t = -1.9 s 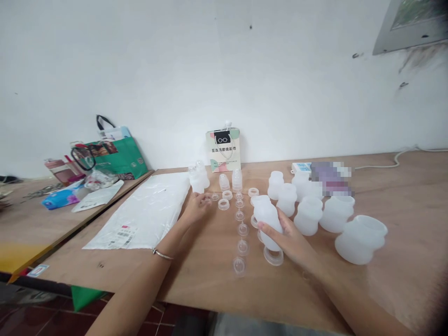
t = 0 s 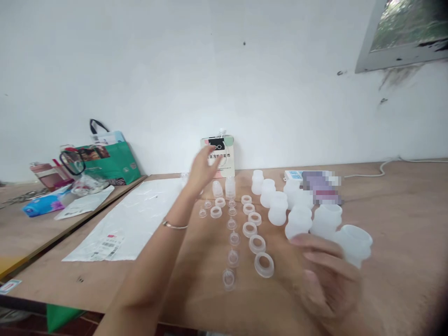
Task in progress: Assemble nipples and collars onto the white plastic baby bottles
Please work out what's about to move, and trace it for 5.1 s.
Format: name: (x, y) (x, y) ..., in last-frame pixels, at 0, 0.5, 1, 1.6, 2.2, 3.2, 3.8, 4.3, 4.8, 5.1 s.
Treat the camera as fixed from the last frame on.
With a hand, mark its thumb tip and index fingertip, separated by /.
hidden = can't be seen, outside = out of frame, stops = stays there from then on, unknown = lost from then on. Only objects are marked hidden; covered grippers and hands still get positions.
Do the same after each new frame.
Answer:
white plastic baby bottle: (350, 246) (347, 249) (304, 206) (278, 179) stops
white plastic baby bottle: hidden (191, 190) (190, 192) (189, 191) (230, 211) (272, 281) (269, 258) (245, 231) stops
clear bottle cap: hidden (187, 179) (186, 180) (186, 180) (213, 180) (185, 178) (217, 179) (212, 188) stops
translucent screw collar: hidden hidden hidden hidden (225, 189) (253, 254) (256, 225) (240, 213) stops
clear silicone nipple: hidden hidden hidden hidden hidden (243, 243) (250, 215) (232, 206) (232, 200) (230, 203)
left hand: (222, 158)/(217, 149) (192, 183)/(185, 176) (192, 182)/(184, 176) (192, 183)/(184, 177) (222, 183)/(221, 178) (191, 166)/(193, 180) (219, 173)/(219, 172) (237, 205)/(238, 207) (224, 201)/(224, 188) (232, 210)/(234, 198)
right hand: (299, 266)/(308, 255) (345, 242)/(360, 229) unknown

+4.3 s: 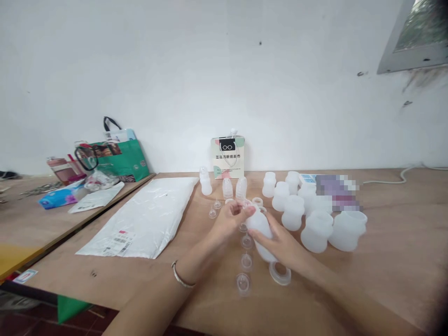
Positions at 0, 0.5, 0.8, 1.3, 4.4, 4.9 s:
white plastic baby bottle: (262, 235) (261, 234) (260, 236) (259, 230) hidden (368, 259)
translucent screw collar: (252, 216) (251, 211) (249, 213) (247, 208) (229, 233) (229, 233)
clear silicone nipple: (247, 208) (247, 203) (244, 206) (242, 202) hidden (205, 230)
left hand: (253, 208)/(253, 210) (240, 203)/(237, 190) (248, 213)/(249, 200) (244, 215)/(245, 194) (238, 184)/(243, 178) (210, 167)/(200, 158)
right hand: (253, 227)/(252, 223) (252, 227)/(252, 213) (250, 230)/(251, 220) (252, 230)/(255, 219) unknown

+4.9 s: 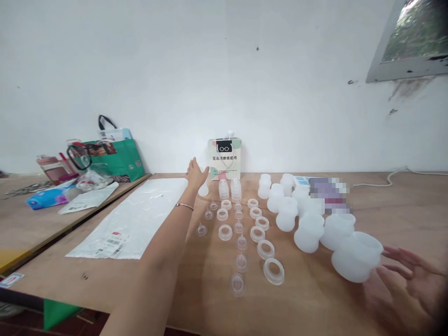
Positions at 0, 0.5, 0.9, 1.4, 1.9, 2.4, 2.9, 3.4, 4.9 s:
white plastic baby bottle: (203, 188) (247, 223) (270, 272) (276, 247) (259, 227) (259, 234) (256, 230) (257, 232) (260, 223)
clear bottle cap: (199, 173) (229, 184) (185, 166) (231, 182) (236, 195) stops
translucent screw collar: hidden (234, 195) (249, 242) (265, 218) (248, 203) (244, 209) (243, 207) (242, 209) (218, 253)
clear silicone nipple: hidden hidden (242, 230) (258, 210) (243, 195) (240, 200) (239, 199) (238, 202) (215, 249)
left hand: (207, 168)/(198, 159) (230, 184)/(232, 176) (200, 165)/(203, 169) (230, 179)/(222, 172) (246, 198)/(249, 194) (240, 201)/(251, 192) (239, 198)/(238, 188) (238, 205)/(237, 190) (219, 260)/(221, 253)

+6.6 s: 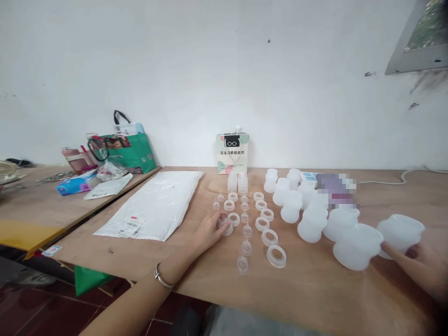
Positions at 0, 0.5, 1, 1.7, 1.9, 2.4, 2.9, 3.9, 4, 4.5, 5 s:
translucent screw collar: (227, 229) (227, 229) (227, 229) (220, 236) (223, 221) (249, 211) (252, 214) (253, 216) (249, 213) (254, 217) (259, 218)
clear silicone nipple: (223, 221) (220, 225) (217, 227) (261, 207) (258, 213) (251, 211) (252, 214) (253, 216) (249, 213) (254, 216) (260, 219)
left hand: (228, 223)/(227, 217) (222, 227)/(220, 226) (231, 227)/(226, 214) (223, 245)/(226, 231) (229, 227)/(233, 216) (246, 216)/(252, 204) (247, 219)/(254, 207) (259, 227)/(260, 207) (256, 224)/(257, 203) (260, 230)/(260, 207) (263, 231)/(264, 209)

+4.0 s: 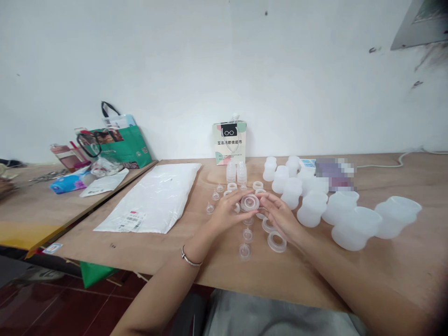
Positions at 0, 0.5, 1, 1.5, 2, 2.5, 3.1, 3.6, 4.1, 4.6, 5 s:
white plastic baby bottle: (356, 229) (356, 229) (356, 229) (356, 229) (356, 229) (356, 229) (356, 229) (356, 229) (320, 215) (294, 205) (256, 198)
translucent screw collar: (250, 203) (254, 206) (260, 207) (257, 208) (257, 210) (254, 205) (251, 199) (249, 200) (247, 197) (239, 188) (235, 186)
clear silicone nipple: (250, 203) (254, 205) (261, 207) (257, 208) (257, 210) (254, 204) (246, 204) (247, 203) (246, 198) (238, 189) (232, 187)
left hand: (256, 213)/(257, 192) (261, 218)/(260, 196) (264, 219)/(265, 198) (264, 219)/(258, 200) (264, 219)/(256, 203) (261, 213)/(253, 199) (255, 208)/(253, 193) (253, 211)/(255, 192) (252, 206)/(251, 192) (240, 189)/(244, 187) (234, 185)/(240, 184)
right hand: (262, 197)/(257, 197) (257, 207)/(255, 204) (258, 210)/(257, 204) (257, 209)/(254, 204) (254, 210)/(253, 206) (255, 212)/(253, 204) (260, 198)/(259, 193) (257, 202)/(257, 194) unknown

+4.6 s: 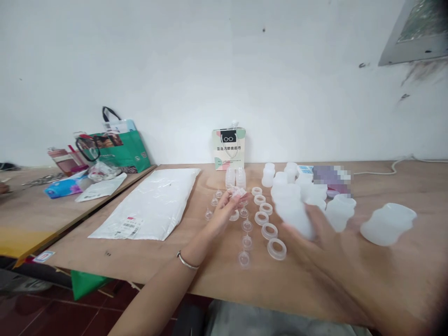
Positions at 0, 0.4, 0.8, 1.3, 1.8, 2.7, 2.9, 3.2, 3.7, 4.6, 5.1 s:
white plastic baby bottle: (293, 211) (255, 204) (257, 204) (256, 205) (256, 205) (255, 207) (257, 206) (257, 207) (258, 217) (259, 211) (259, 208)
left hand: (240, 195)/(243, 193) (233, 190)/(240, 189) (230, 189)/(239, 189) (237, 194)/(241, 191) (243, 201)/(241, 199) (237, 195)/(243, 205) (240, 196)/(244, 200) (243, 204)/(245, 197) (240, 203)/(246, 191) (237, 194)/(236, 184) (237, 194)/(240, 189)
right hand: (291, 227)/(294, 210) (254, 212)/(253, 196) (257, 212)/(255, 194) (256, 214)/(255, 195) (263, 213)/(257, 196) (263, 215)/(255, 199) (264, 213)/(257, 197) (264, 214)/(258, 198) (256, 215)/(248, 212) (258, 214)/(252, 201) (256, 216)/(255, 197)

